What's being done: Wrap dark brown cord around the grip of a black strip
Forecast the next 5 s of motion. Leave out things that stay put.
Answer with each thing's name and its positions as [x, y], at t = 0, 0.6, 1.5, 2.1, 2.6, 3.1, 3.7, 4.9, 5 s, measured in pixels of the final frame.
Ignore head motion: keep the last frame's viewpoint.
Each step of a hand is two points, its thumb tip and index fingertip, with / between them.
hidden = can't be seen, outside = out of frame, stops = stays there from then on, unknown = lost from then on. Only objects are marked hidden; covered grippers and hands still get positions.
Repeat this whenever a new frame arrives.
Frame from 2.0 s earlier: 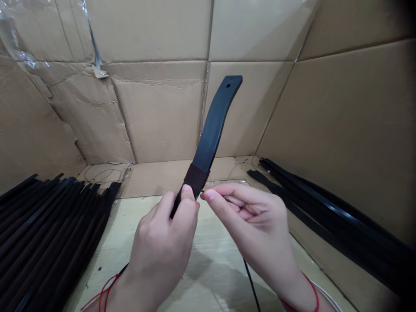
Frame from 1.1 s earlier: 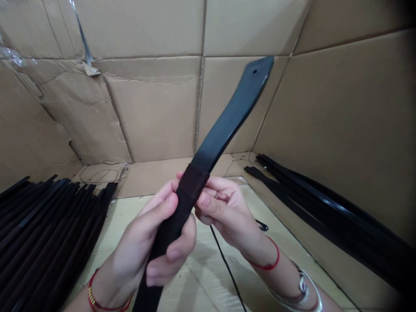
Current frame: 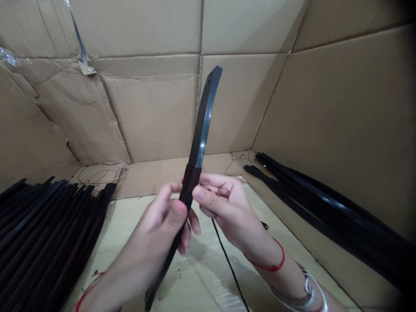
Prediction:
curved black strip: [186, 196] [183, 199] [186, 198] [186, 193] [178, 194] [191, 184] [185, 192] [190, 195] [190, 203]
dark brown cord: [224, 250] [221, 254] [235, 254] [235, 256] [238, 261] [231, 256] [230, 250] [247, 264] [246, 267]
left hand: [189, 194]/[197, 199] [178, 191]/[195, 214] [176, 193]/[201, 216] [181, 190]/[183, 224] [172, 187]/[179, 226] [188, 189]/[191, 212] [184, 185]/[199, 211] [184, 196]/[182, 227] [188, 197]/[186, 236]
right hand: [189, 195]/[180, 184] [189, 193]/[179, 183] [198, 190]/[182, 188] [195, 188]/[185, 186] [188, 186]/[195, 197] [188, 193]/[182, 170] [194, 175]/[188, 183] [200, 189]/[196, 199] [199, 193]/[183, 188]

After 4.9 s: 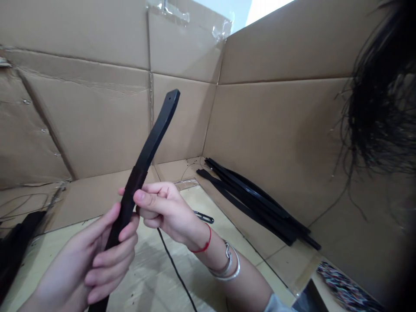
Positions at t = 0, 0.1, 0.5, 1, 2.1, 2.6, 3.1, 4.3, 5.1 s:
curved black strip: [127, 206] [127, 214] [128, 212] [128, 200] [114, 197] [131, 207] [130, 201] stops
dark brown cord: [170, 257] [169, 260] [171, 261] [158, 256] [165, 266] [164, 250] [171, 261] [158, 251] [159, 250]
left hand: [125, 208]/[121, 242] [127, 208]/[124, 250] [129, 205]/[137, 235] [125, 198]/[132, 230] [123, 209]/[110, 224] [129, 207]/[139, 236] [136, 209]/[131, 233] unknown
right hand: [131, 199]/[131, 209] [129, 202]/[118, 200] [125, 199]/[121, 211] [130, 195]/[121, 198] [127, 204]/[124, 222] [129, 197]/[123, 194] [133, 192]/[137, 220] [132, 190]/[123, 197] [127, 190]/[127, 202]

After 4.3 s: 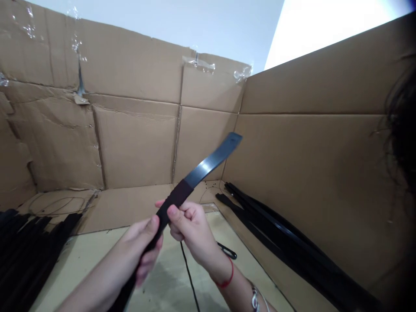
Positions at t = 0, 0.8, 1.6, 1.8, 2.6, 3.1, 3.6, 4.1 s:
right hand: [168, 205]/[157, 211] [163, 204]/[158, 216] [160, 206]/[158, 216] [164, 201]/[165, 220] [167, 202]/[163, 211] [162, 204]/[160, 218] [160, 205]/[155, 211] [160, 207]/[159, 221]

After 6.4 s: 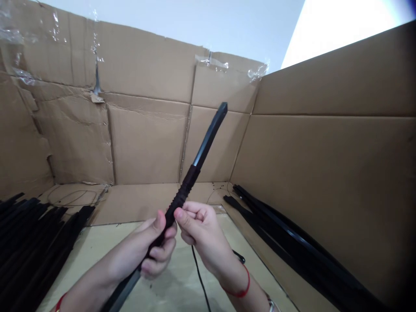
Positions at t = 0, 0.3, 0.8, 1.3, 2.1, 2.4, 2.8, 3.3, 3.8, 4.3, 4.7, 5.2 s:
curved black strip: [170, 217] [169, 222] [171, 223] [172, 208] [174, 204] [174, 213] [184, 218] [181, 214] [178, 216] [181, 213] [177, 214] [182, 215]
dark brown cord: [198, 271] [199, 273] [198, 272] [199, 271] [204, 277] [201, 278] [212, 274] [211, 268] [205, 269] [211, 269] [206, 267] [205, 268]
left hand: [175, 209]/[173, 235] [170, 205]/[171, 233] [173, 206]/[177, 233] [178, 212]/[175, 236] [172, 207]/[174, 236] [171, 209]/[171, 246] [176, 214]/[176, 257] [175, 212]/[170, 241] [175, 210]/[173, 247] [186, 228]/[176, 244] [186, 224]/[172, 234] [182, 216]/[179, 245]
right hand: [171, 207]/[169, 219] [169, 207]/[167, 222] [172, 204]/[176, 222] [170, 208]/[169, 220] [171, 208]/[172, 232] [174, 206]/[174, 223] [188, 202]/[187, 221] [186, 201]/[179, 199] [185, 205]/[170, 211] [191, 198]/[194, 221] [187, 200]/[177, 205] [185, 201]/[174, 204]

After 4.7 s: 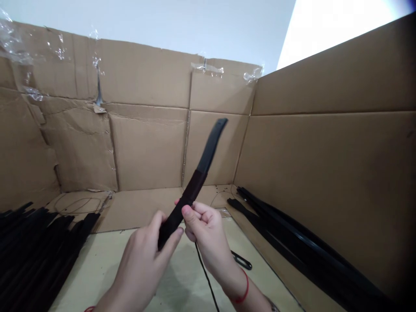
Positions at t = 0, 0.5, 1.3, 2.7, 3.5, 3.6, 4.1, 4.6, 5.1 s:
curved black strip: [176, 218] [182, 219] [183, 213] [170, 218] [174, 216] [174, 225] [171, 216] [175, 223] [170, 221]
dark brown cord: [205, 271] [205, 273] [203, 265] [191, 274] [199, 270] [199, 273] [192, 272] [195, 276] [194, 276]
left hand: [186, 229]/[173, 239] [182, 221]/[180, 250] [170, 213]/[174, 246] unknown
right hand: [185, 205]/[176, 209] [183, 205]/[174, 209] [186, 200]/[182, 206] [174, 210]/[177, 224] [175, 209]/[173, 218] [177, 209]/[170, 219] [174, 211]/[177, 225] [170, 217]/[168, 226] [173, 209]/[174, 224]

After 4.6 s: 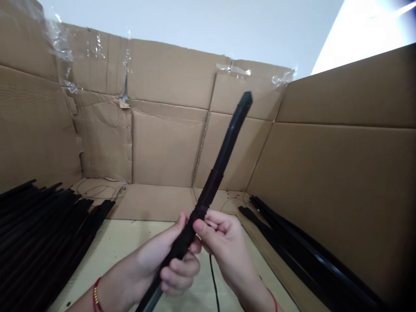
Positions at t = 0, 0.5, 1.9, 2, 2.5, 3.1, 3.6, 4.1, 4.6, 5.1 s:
curved black strip: [192, 224] [187, 220] [193, 222] [190, 222] [180, 214] [187, 217] [192, 222] [191, 216] [185, 217] [195, 214]
dark brown cord: [214, 279] [211, 279] [218, 283] [218, 278] [223, 290] [217, 279] [230, 296] [223, 286] [218, 286] [217, 283]
left hand: [186, 212]/[192, 252] [199, 223]/[188, 235] [188, 208]/[192, 245] [189, 212]/[191, 244] [190, 217]/[177, 221] [195, 225]/[191, 229] [194, 225]/[194, 255] [187, 211]/[193, 244] [178, 205]/[189, 238] [197, 219]/[199, 232]
right hand: [190, 217]/[186, 225] [193, 210]/[190, 224] [195, 210]/[186, 219] [195, 208]/[189, 220] [190, 212]/[189, 228] [192, 216]/[194, 225] [191, 219]/[190, 230] [192, 216]/[186, 227] [190, 213]/[186, 231] [189, 223]/[184, 226]

